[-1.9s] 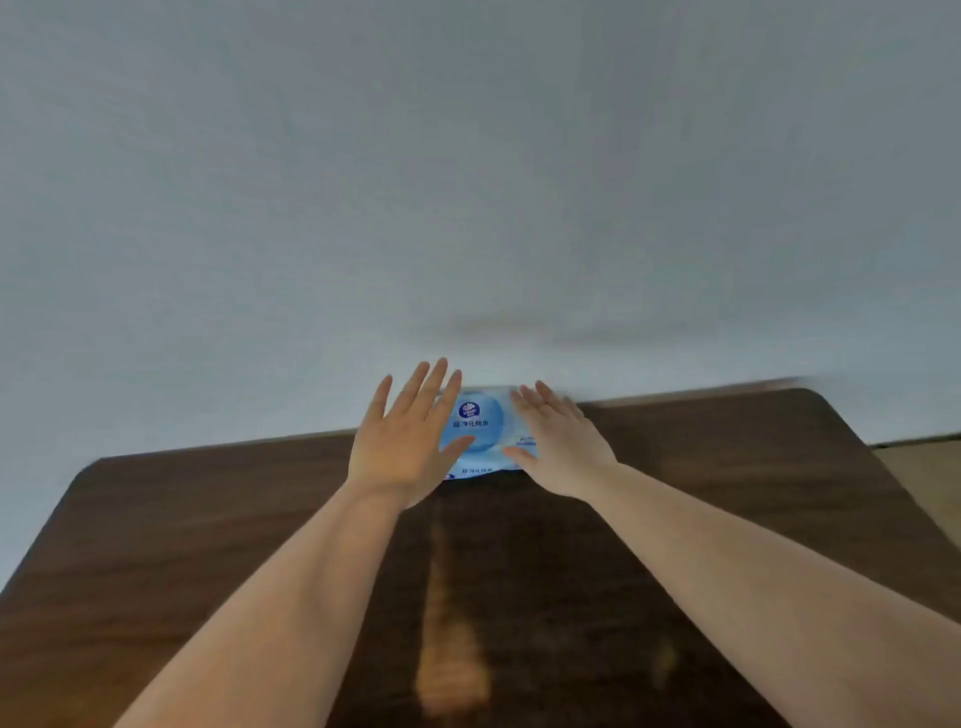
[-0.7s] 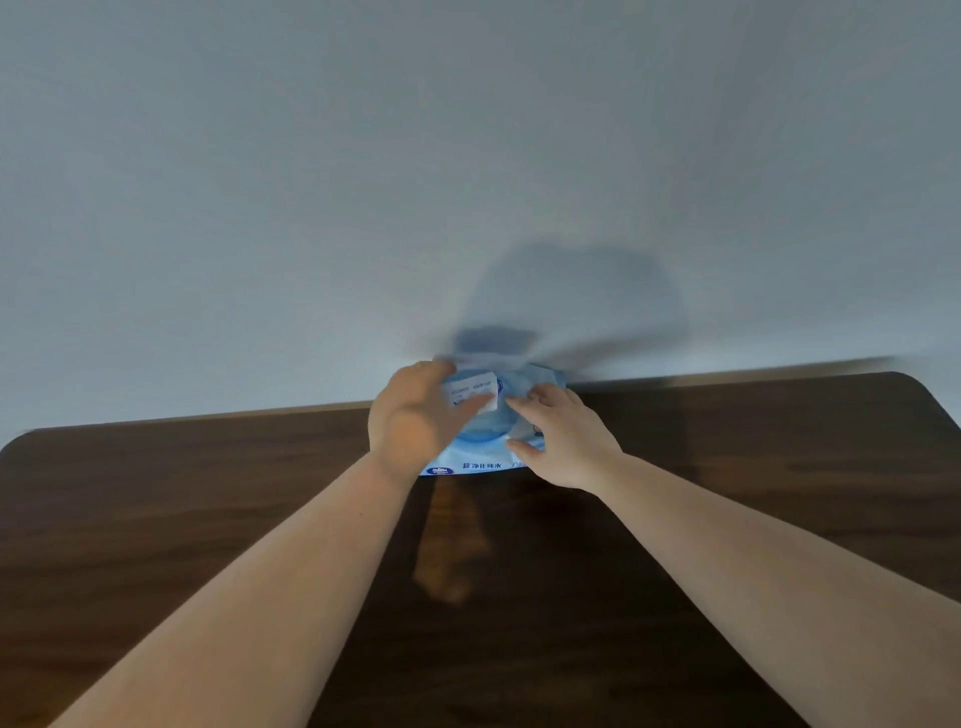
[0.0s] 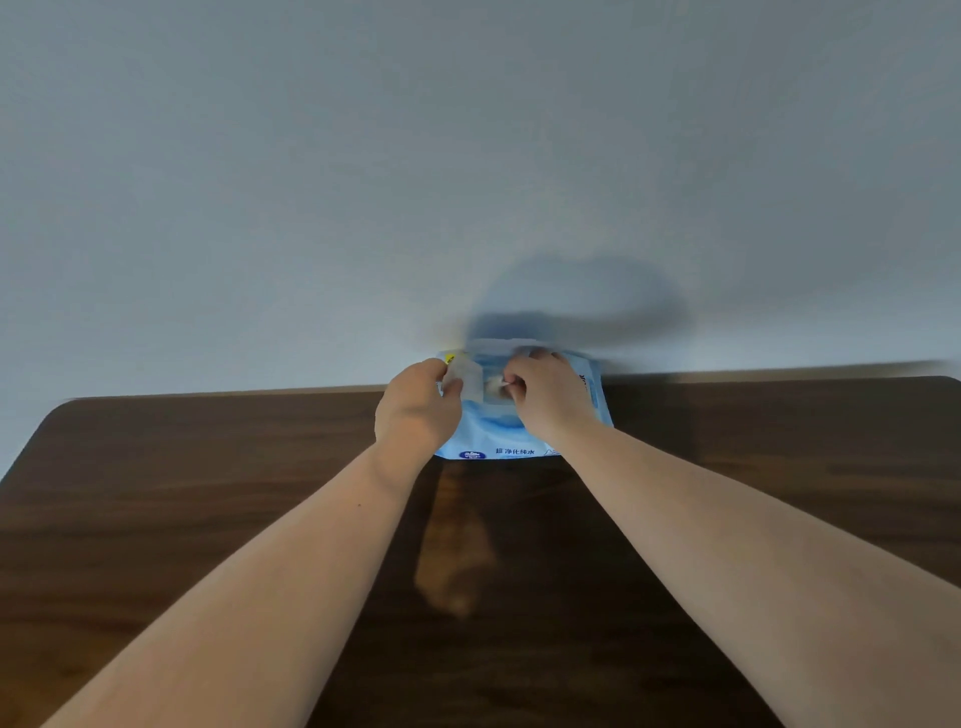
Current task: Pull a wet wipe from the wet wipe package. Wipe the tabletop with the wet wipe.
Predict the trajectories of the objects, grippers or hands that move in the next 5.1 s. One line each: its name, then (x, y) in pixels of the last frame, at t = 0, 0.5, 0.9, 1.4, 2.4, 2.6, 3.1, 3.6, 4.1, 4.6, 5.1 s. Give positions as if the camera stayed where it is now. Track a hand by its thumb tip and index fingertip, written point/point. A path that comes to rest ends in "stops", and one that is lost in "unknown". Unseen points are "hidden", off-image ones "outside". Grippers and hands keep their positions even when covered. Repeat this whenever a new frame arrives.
white wet wipe: (497, 389) (512, 354) (499, 404) (452, 402) (326, 548) (273, 539) (73, 539) (37, 545) (325, 510) (575, 507) (918, 526)
left hand: (447, 377)/(442, 396) (497, 353)/(486, 334) (466, 367)/(453, 356) (422, 399)/(438, 404) (239, 537)/(220, 508) (146, 642)/(97, 592) (88, 689)/(31, 632) (99, 684)/(37, 627) (164, 647)/(133, 579) (501, 579)/(473, 502) (768, 587)/(716, 501)
right hand: (510, 376)/(513, 381) (534, 356)/(552, 358) (530, 381)/(544, 368) (489, 373)/(474, 358) (309, 566)/(321, 504) (249, 563)/(272, 503) (40, 572)/(72, 504) outside/(27, 512) (296, 535)/(324, 475) (554, 519)/(580, 468) (887, 528)/(917, 497)

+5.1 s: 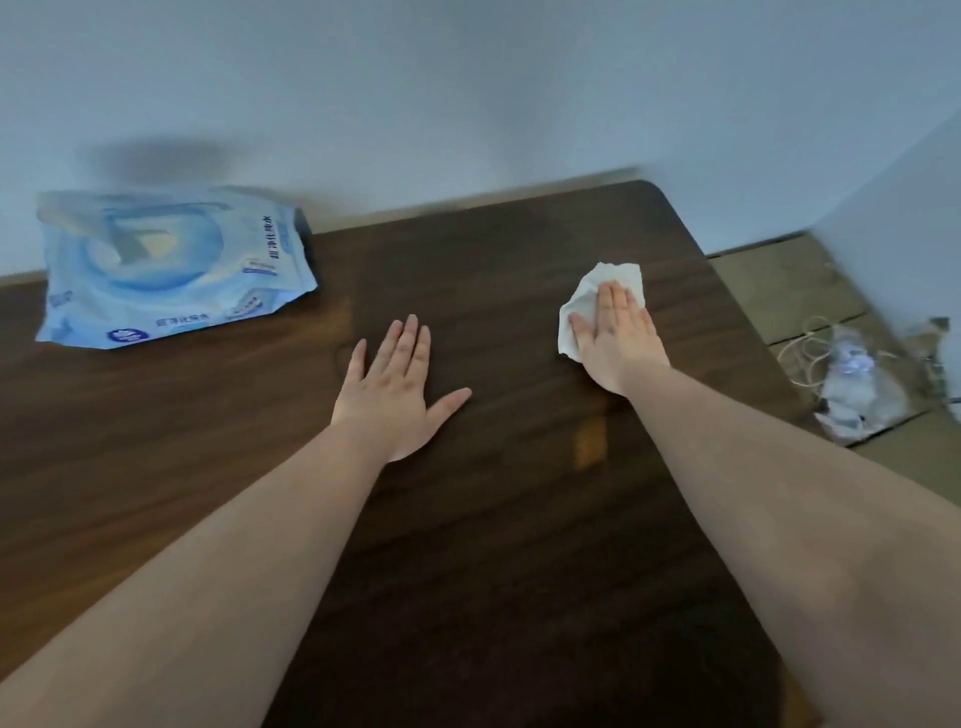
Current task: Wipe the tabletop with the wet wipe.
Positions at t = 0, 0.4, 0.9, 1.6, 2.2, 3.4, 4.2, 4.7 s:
white wet wipe: (599, 306) (639, 305) (338, 361) outside outside (645, 306) (487, 407) outside
left hand: (465, 386)/(426, 323) (469, 387)/(425, 323) (237, 459)/(187, 389) outside outside (492, 412)/(446, 339) (303, 505)/(248, 426) outside
right hand: (573, 313)/(602, 283) (614, 312)/(643, 283) (305, 381)/(332, 325) outside outside (623, 312)/(652, 286) (462, 425)/(487, 371) outside

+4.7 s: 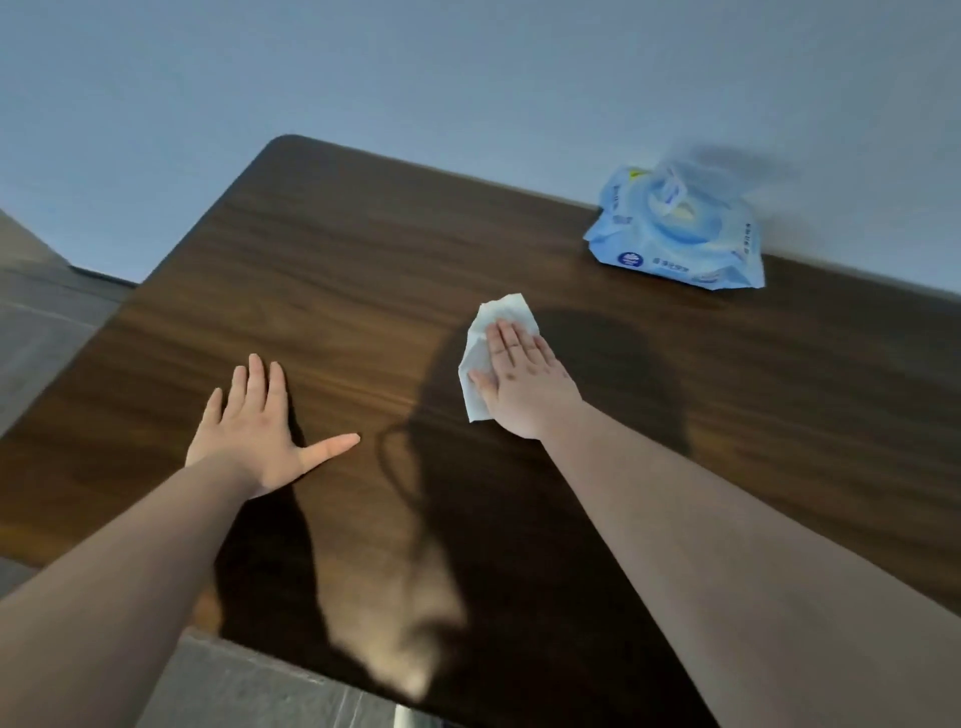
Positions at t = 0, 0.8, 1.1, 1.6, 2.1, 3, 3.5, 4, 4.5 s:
white wet wipe: (495, 351) (234, 302) (340, 329) (705, 405) outside (818, 448) (384, 332) (203, 313) (292, 368)
left hand: (357, 431)/(274, 357) (321, 435)/(257, 361) (327, 437)/(256, 362) (607, 456)/(584, 375) (871, 528)/(842, 432) (650, 460)/(621, 380) (264, 441)/(199, 371) (244, 441)/(196, 373) (263, 448)/(208, 379)
right hand: (476, 364)/(494, 321) (213, 322)/(225, 276) (320, 347)/(339, 302) (678, 413)/(709, 376) outside (791, 449)/(829, 424) (357, 349)/(387, 307) (181, 335)/(200, 289) (268, 393)/(291, 337)

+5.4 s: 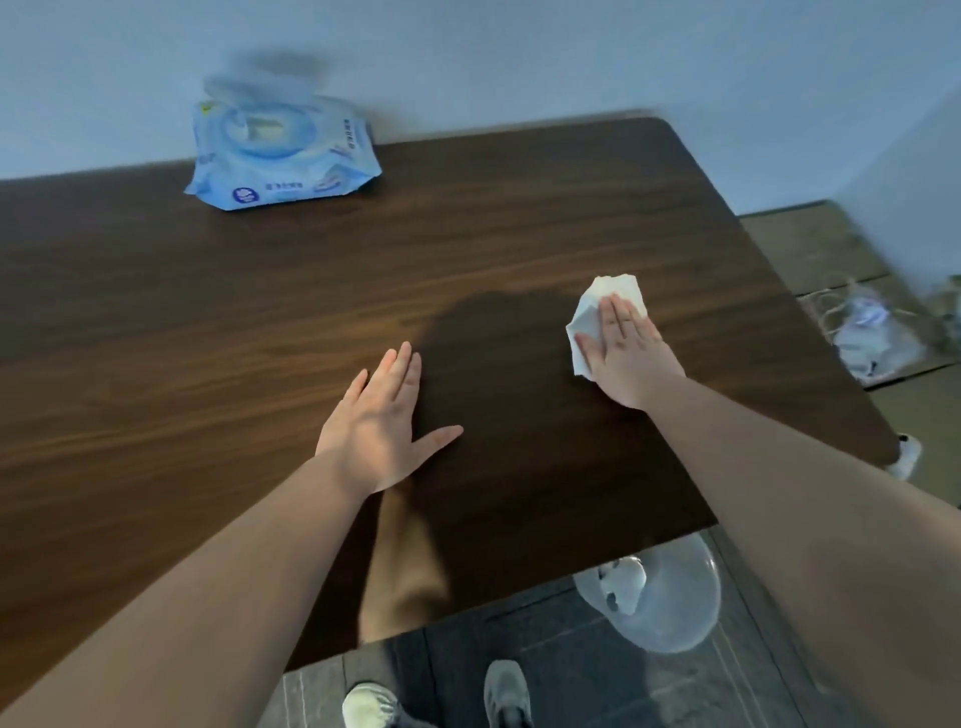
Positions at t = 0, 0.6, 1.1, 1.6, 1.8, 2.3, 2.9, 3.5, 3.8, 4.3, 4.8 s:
white wet wipe: (605, 320) (753, 334) (622, 334) (234, 384) (82, 423) outside (61, 425) (543, 327) (702, 345) (687, 408) (309, 482)
left hand: (461, 418)/(417, 343) (575, 404)/(527, 332) (536, 405)/(492, 339) (34, 585)/outside outside outside outside (379, 466)/(336, 388) (473, 440)/(424, 368) (463, 440)/(421, 375) (97, 650)/(24, 542)
right hand: (580, 335)/(605, 299) (731, 338)/(759, 312) (600, 345)/(624, 309) (207, 413)/(231, 355) (48, 459)/(76, 392) outside (27, 460)/(52, 393) (513, 341)/(545, 304) (676, 350)/(711, 323) (658, 416)/(692, 379) (274, 516)/(304, 438)

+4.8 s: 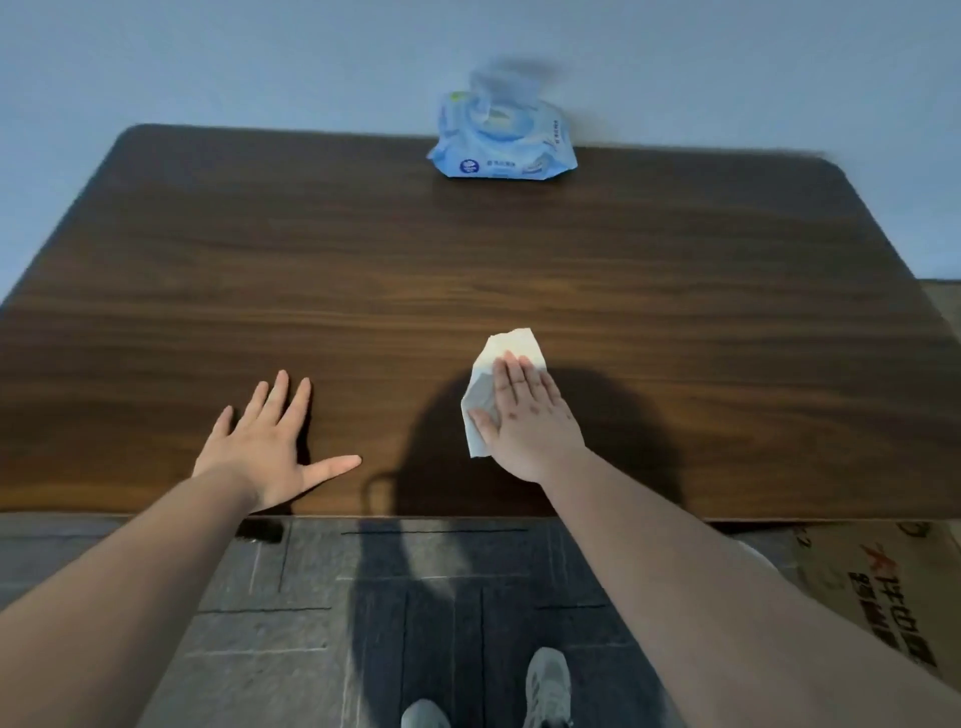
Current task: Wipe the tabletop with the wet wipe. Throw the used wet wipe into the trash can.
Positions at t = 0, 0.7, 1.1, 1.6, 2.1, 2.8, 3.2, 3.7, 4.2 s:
white wet wipe: (500, 387) (162, 400) (168, 425) (456, 406) (769, 407) outside outside (949, 625) (806, 595)
left hand: (361, 452)/(307, 373) (213, 488)/(120, 416) (209, 499)/(119, 415) (400, 437)/(355, 343) (667, 430)/(646, 340) (905, 466)/(898, 396) outside outside outside
right hand: (474, 403)/(499, 354) (132, 436)/(147, 382) (146, 466)/(158, 401) (431, 430)/(450, 367) (742, 418)/(771, 379) (950, 447)/outside outside outside/(953, 632) (799, 606)/(804, 592)

